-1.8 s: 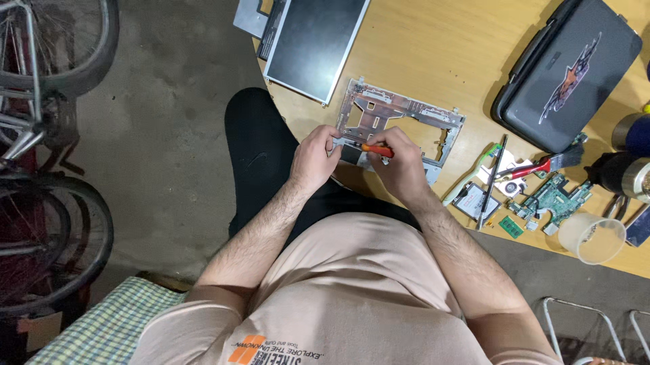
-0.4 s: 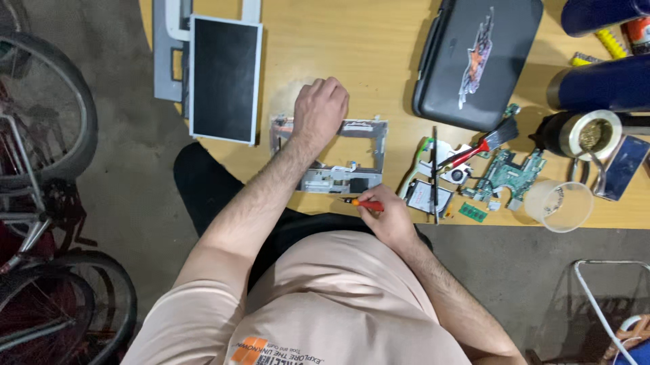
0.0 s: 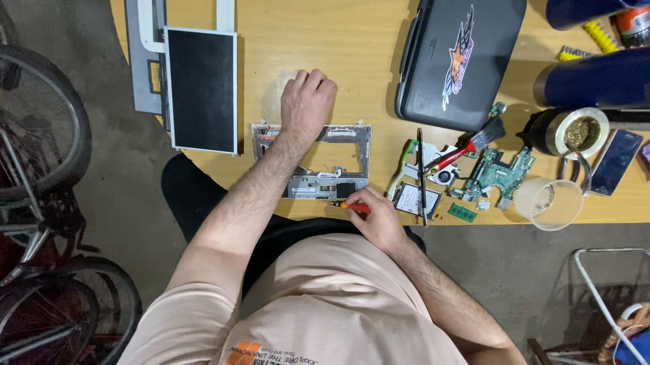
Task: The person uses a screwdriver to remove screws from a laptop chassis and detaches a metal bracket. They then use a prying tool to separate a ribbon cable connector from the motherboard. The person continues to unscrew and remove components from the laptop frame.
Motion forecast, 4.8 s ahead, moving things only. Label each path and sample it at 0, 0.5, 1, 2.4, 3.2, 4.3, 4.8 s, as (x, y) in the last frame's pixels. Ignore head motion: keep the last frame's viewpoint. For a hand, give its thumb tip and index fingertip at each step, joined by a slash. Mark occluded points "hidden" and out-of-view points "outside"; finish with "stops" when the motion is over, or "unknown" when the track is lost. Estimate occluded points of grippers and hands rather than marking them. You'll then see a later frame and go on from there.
left hand: (331, 87)/(328, 91) (297, 141)/(294, 143) (308, 208)/(308, 195) (323, 198)/(317, 195) stops
right hand: (349, 212)/(348, 204) (345, 215)/(345, 206) (346, 205)/(348, 196) (321, 214)/(321, 208) (333, 205)/(326, 204) (336, 203)/(332, 195) (349, 213)/(341, 204)

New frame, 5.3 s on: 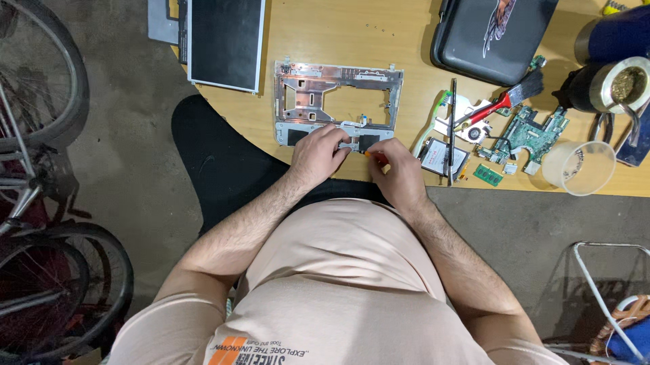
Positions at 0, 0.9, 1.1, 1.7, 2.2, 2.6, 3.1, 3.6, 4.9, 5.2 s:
red and orange screwdriver: (377, 157) (377, 160) (386, 157) (388, 157) (387, 155) (387, 154) (388, 151) (384, 141) (367, 149) (363, 151)
left hand: (346, 150)/(345, 143) (347, 151)/(345, 142) (344, 148)/(346, 144) (349, 149)/(350, 146) (348, 149)/(349, 143) (347, 147)/(349, 145) (348, 94)/(345, 95) (340, 40)/(338, 29) (333, 155)/(335, 142) (336, 152)/(336, 144)
right hand: (373, 159)/(370, 150) (371, 159)/(364, 153) (381, 153)/(379, 148) (380, 149)/(385, 146) (381, 148)/(384, 146) (381, 148)/(383, 146) (382, 148)/(381, 144) (376, 140)/(378, 137) (357, 151)/(360, 141) (355, 153)/(355, 144)

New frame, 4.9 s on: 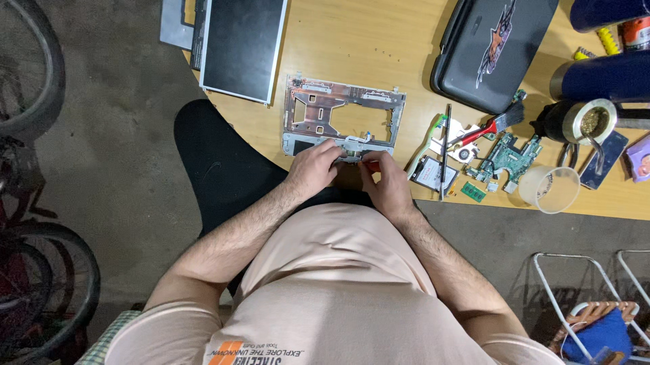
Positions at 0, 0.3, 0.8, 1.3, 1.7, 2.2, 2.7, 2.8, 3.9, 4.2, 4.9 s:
right hand: (361, 166)/(365, 158) (359, 168)/(360, 160) (351, 164)/(355, 162) (351, 165)/(361, 159) (349, 167)/(349, 163) (348, 163)/(355, 152) (350, 168)/(350, 159) (351, 165)/(355, 154) (351, 168)/(348, 156) (354, 164)/(353, 154) (368, 180)/(371, 170)

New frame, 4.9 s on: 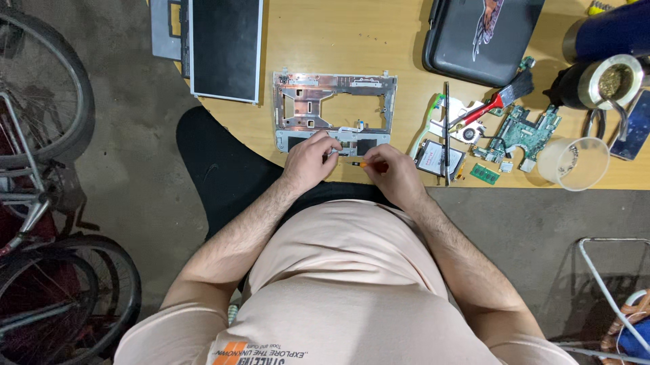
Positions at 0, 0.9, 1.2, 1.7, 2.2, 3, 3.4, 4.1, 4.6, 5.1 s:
red and orange screwdriver: (371, 165) (372, 161) (371, 161) (371, 161) (377, 162) (381, 157) (355, 147) (344, 155) hidden hidden
left hand: (334, 155)/(338, 151) (335, 158)/(340, 150) (338, 160)/(342, 154) (338, 158)/(339, 155) (342, 68)/(342, 67) (309, 108)/(310, 110) (322, 152)/(322, 144) (328, 152)/(327, 148) stops
right hand: (365, 169)/(366, 158) (368, 166)/(368, 151) (367, 166)/(367, 149) (367, 167)/(366, 151) (372, 169)/(371, 157) (369, 159)/(370, 152) (345, 148)/(345, 142) (337, 159)/(342, 155) (326, 158)/(329, 151) (332, 152)/(335, 146)

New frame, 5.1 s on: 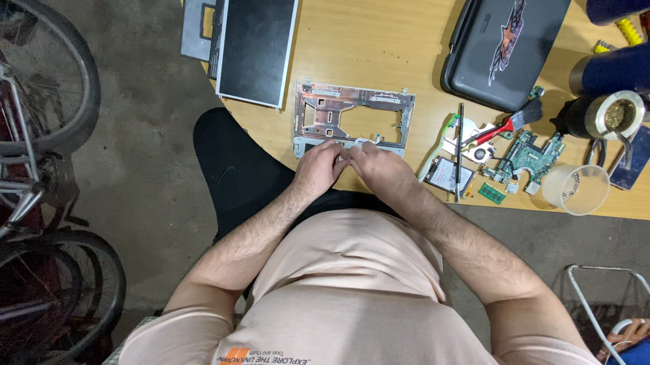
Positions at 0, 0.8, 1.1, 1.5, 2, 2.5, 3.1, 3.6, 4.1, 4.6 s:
red and orange screwdriver: hidden hidden hidden hidden hidden (371, 164) (386, 173) (384, 172) (393, 172) (394, 170)
left hand: (347, 163)/(344, 160) (331, 150)/(339, 140) (329, 160)/(338, 145) (345, 162)/(340, 151) (344, 163)/(340, 152) (344, 163)/(341, 152) (351, 168)/(352, 165) (350, 162)/(350, 160) (378, 67)/(378, 68) (373, 69)/(372, 72)
right hand: (351, 162)/(354, 156) (355, 164)/(352, 158) (354, 163)/(355, 158) (352, 160)/(352, 156) (359, 160)/(363, 157) (364, 169)/(362, 160) (379, 179)/(380, 167) (380, 177)/(380, 166) (389, 176)/(389, 167) (391, 174)/(390, 166)

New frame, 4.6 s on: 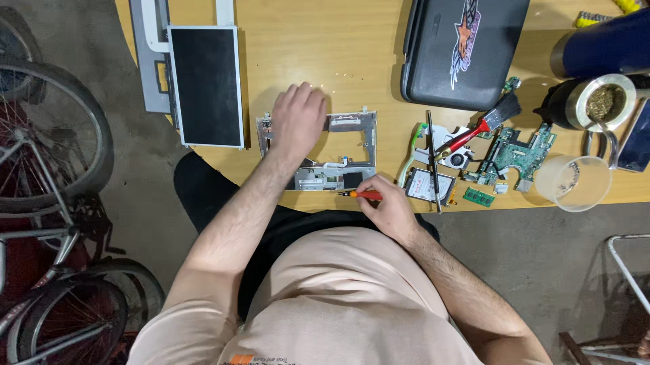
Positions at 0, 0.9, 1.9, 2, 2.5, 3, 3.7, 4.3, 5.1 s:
red and orange screwdriver: (363, 194) (326, 194) hidden hidden hidden hidden hidden hidden (347, 198)
left hand: (323, 98)/(323, 100) (306, 192)/(304, 185) (305, 192)/(305, 186) (306, 192)/(305, 185) (306, 192)/(304, 185) (305, 190)/(304, 185) (307, 190)/(305, 185) stops
right hand: (360, 198)/(358, 191) (316, 194)/(316, 191) (310, 194)/(311, 195) (310, 193)/(311, 188) (309, 194)/(305, 186) (307, 199)/(302, 190) (309, 196)/(311, 182) (314, 190)/(312, 188) (345, 203)/(338, 194)

